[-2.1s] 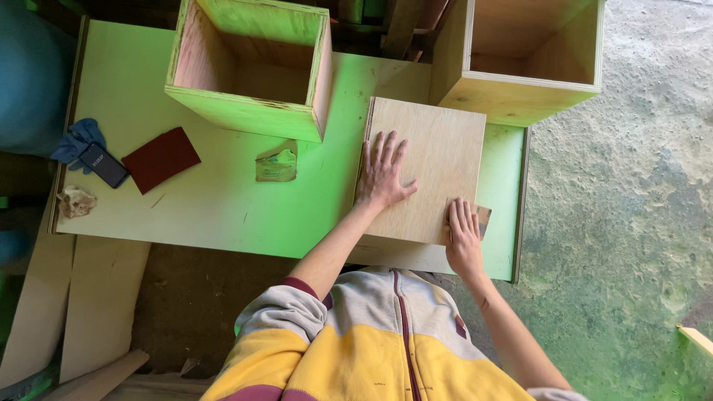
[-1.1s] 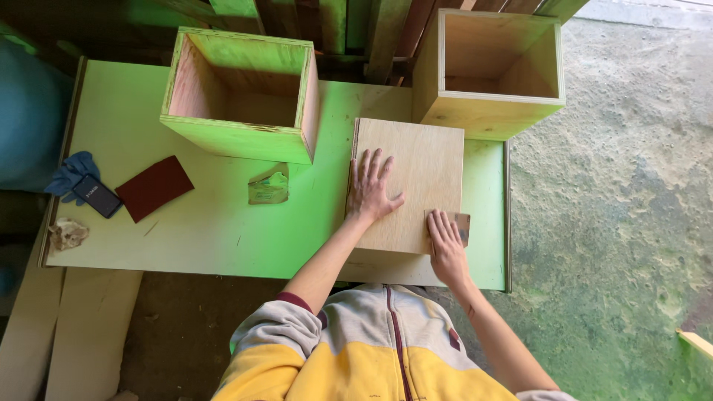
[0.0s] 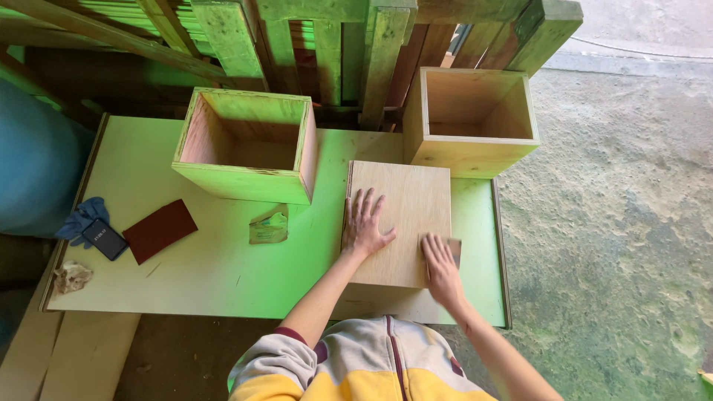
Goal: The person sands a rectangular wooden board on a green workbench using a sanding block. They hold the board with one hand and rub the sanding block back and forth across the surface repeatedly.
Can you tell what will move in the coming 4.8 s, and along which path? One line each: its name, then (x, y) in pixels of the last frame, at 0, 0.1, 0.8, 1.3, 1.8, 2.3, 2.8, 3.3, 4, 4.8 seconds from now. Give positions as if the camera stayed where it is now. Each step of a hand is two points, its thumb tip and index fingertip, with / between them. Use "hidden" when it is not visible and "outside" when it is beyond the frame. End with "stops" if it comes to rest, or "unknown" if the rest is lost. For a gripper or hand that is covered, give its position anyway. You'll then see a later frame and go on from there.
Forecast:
folded brown sandpaper pad: (441, 252) (444, 229) (436, 261) (444, 190) (437, 262) (445, 189) (447, 271) (449, 202) (449, 269) (448, 262)
right hand: (425, 262)/(421, 237) (430, 233)/(426, 210) (411, 271)/(414, 246) (422, 187)/(433, 166) (417, 274)/(418, 248) (423, 184)/(439, 166) (425, 278)/(437, 253) (437, 192)/(456, 178) (437, 265)/(451, 245) (430, 266)/(440, 241)

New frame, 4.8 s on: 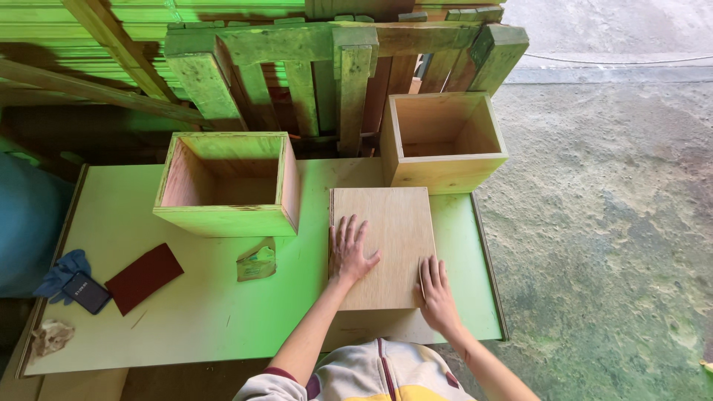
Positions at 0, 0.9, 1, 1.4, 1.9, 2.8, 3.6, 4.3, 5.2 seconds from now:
folded brown sandpaper pad: (432, 280) (428, 245) (428, 271) (424, 242) (415, 246) (411, 226) (418, 204) (414, 238) (418, 258)
right hand: (416, 285)/(422, 260) (408, 252)/(411, 229) (406, 282)/(407, 257) (402, 246)/(406, 224) (394, 254)/(397, 231) (393, 233)/(392, 210) (406, 209)/(407, 186) (411, 248)/(397, 226) (414, 272)/(403, 246)

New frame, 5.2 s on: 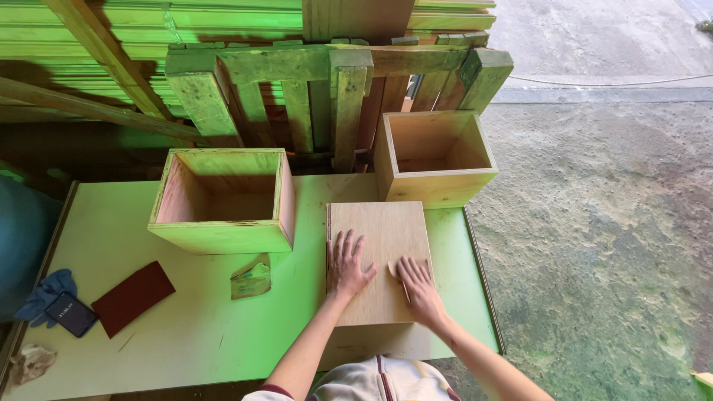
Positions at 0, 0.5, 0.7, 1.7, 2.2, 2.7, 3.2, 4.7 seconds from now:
folded brown sandpaper pad: (411, 273) (402, 227) (408, 273) (407, 258) (408, 241) (405, 247) (403, 255) (393, 232)
left hand: (376, 263)/(365, 237) (376, 263)/(365, 236) (375, 263)/(364, 236) (377, 263)/(365, 236) (379, 261)/(366, 233) (370, 254)/(367, 234) (369, 254)/(367, 235) (364, 250)/(367, 233)
right hand: (407, 286)/(396, 261) (395, 239)/(386, 214) (401, 294)/(389, 261) (402, 274)/(389, 248) (405, 253)/(393, 229) (388, 258)/(388, 234) (382, 265)/(386, 241) (379, 242)/(372, 220)

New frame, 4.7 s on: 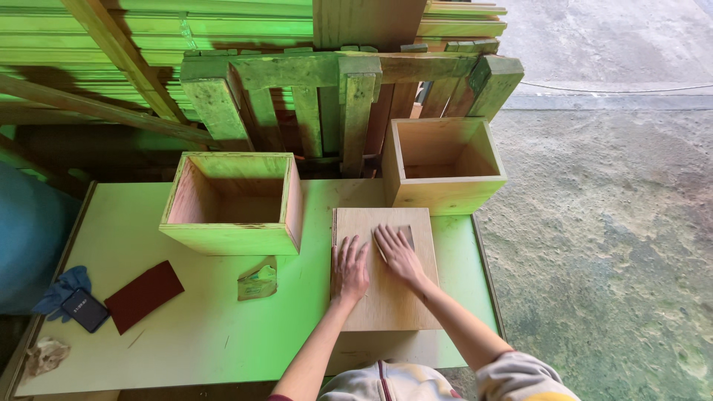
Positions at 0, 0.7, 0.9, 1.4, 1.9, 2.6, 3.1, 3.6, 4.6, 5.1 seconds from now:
folded brown sandpaper pad: (394, 241) (400, 240) (397, 223) (409, 303) (402, 220) (407, 273) (398, 245) (408, 283) (407, 283) (395, 230)
right hand: (380, 250)/(374, 227) (396, 257)/(381, 226) (385, 231)/(379, 210) (395, 323)/(383, 296) (390, 228)/(387, 204) (394, 284)/(386, 261) (381, 257)/(378, 233) (393, 299)/(387, 274) (388, 297)/(385, 272) (374, 237)/(376, 216)

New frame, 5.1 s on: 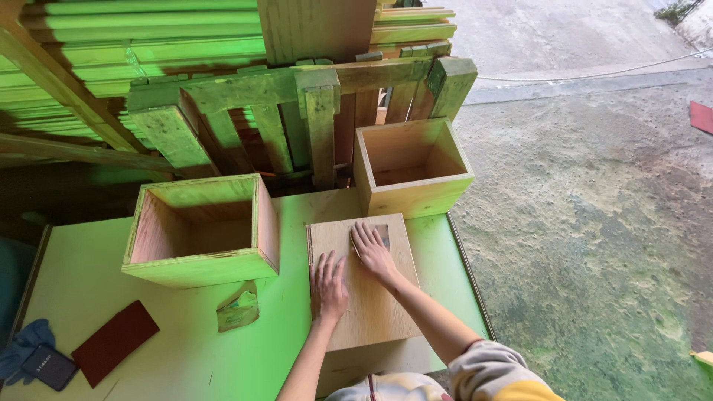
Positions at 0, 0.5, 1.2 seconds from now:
folded brown sandpaper pad: (371, 238) (395, 309) (373, 254)
right hand: (351, 248)/(351, 227) (382, 330)/(369, 306) (357, 266)/(350, 244)

